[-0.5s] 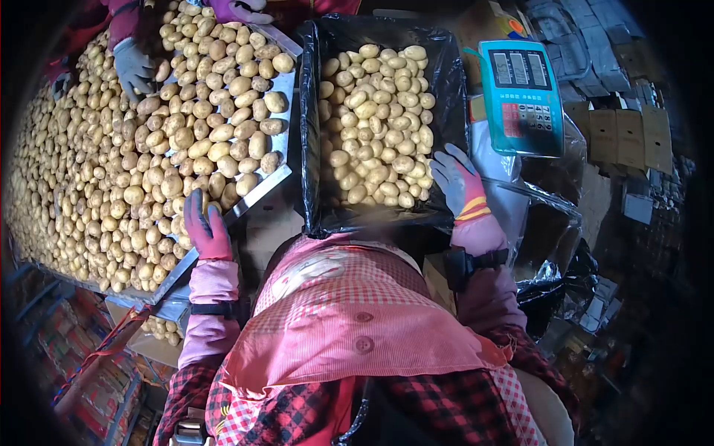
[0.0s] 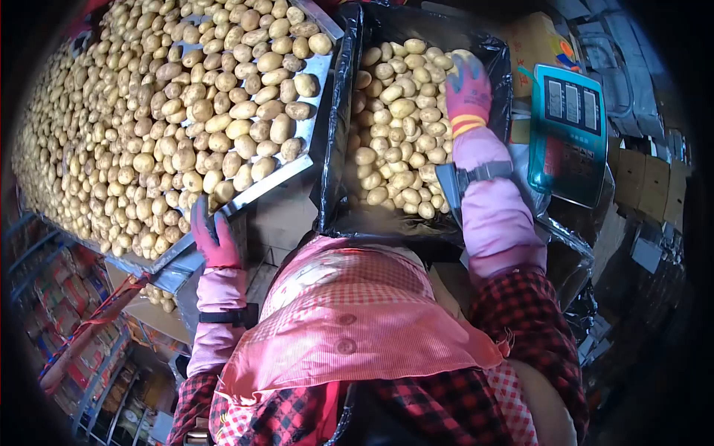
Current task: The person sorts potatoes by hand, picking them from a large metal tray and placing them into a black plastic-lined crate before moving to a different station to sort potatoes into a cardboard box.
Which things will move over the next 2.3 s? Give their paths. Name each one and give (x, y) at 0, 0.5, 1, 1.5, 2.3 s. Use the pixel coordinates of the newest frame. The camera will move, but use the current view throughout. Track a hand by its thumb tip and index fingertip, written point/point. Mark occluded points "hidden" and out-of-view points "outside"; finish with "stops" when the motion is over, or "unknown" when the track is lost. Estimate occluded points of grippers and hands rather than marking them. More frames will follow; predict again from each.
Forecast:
small yellow potato: hidden (398, 107) (473, 170) hidden hidden
left hand: (219, 216)/(203, 199) (229, 228)/(213, 212) (232, 207)/(219, 189) (233, 218)/(220, 199) (294, 189)/(309, 168)
right hand: (445, 78)/(448, 62) (400, 116)/(400, 88) (484, 155)/(468, 145) (401, 143)/(393, 123) (390, 165)/(394, 140)

